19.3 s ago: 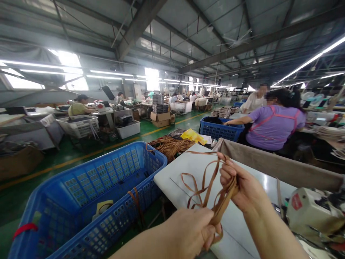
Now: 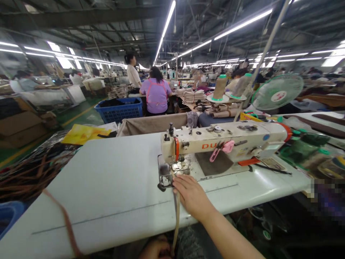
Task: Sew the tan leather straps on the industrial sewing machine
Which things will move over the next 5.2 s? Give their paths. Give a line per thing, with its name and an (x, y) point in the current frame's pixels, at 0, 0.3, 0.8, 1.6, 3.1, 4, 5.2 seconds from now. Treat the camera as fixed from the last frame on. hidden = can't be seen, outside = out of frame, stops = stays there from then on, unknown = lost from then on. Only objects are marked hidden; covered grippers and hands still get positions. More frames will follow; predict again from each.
long tan leather strap: (177, 212) (177, 215) (179, 211) (182, 201) (182, 199) (183, 201) (179, 213)

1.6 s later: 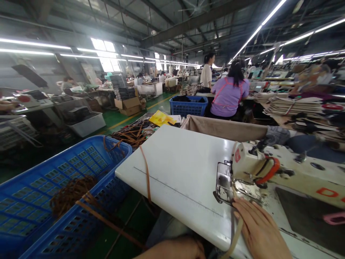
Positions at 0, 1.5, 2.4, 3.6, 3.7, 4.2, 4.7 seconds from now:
long tan leather strap: (238, 232) (239, 230) (240, 233) (232, 243) (232, 243) (235, 244) (239, 241)

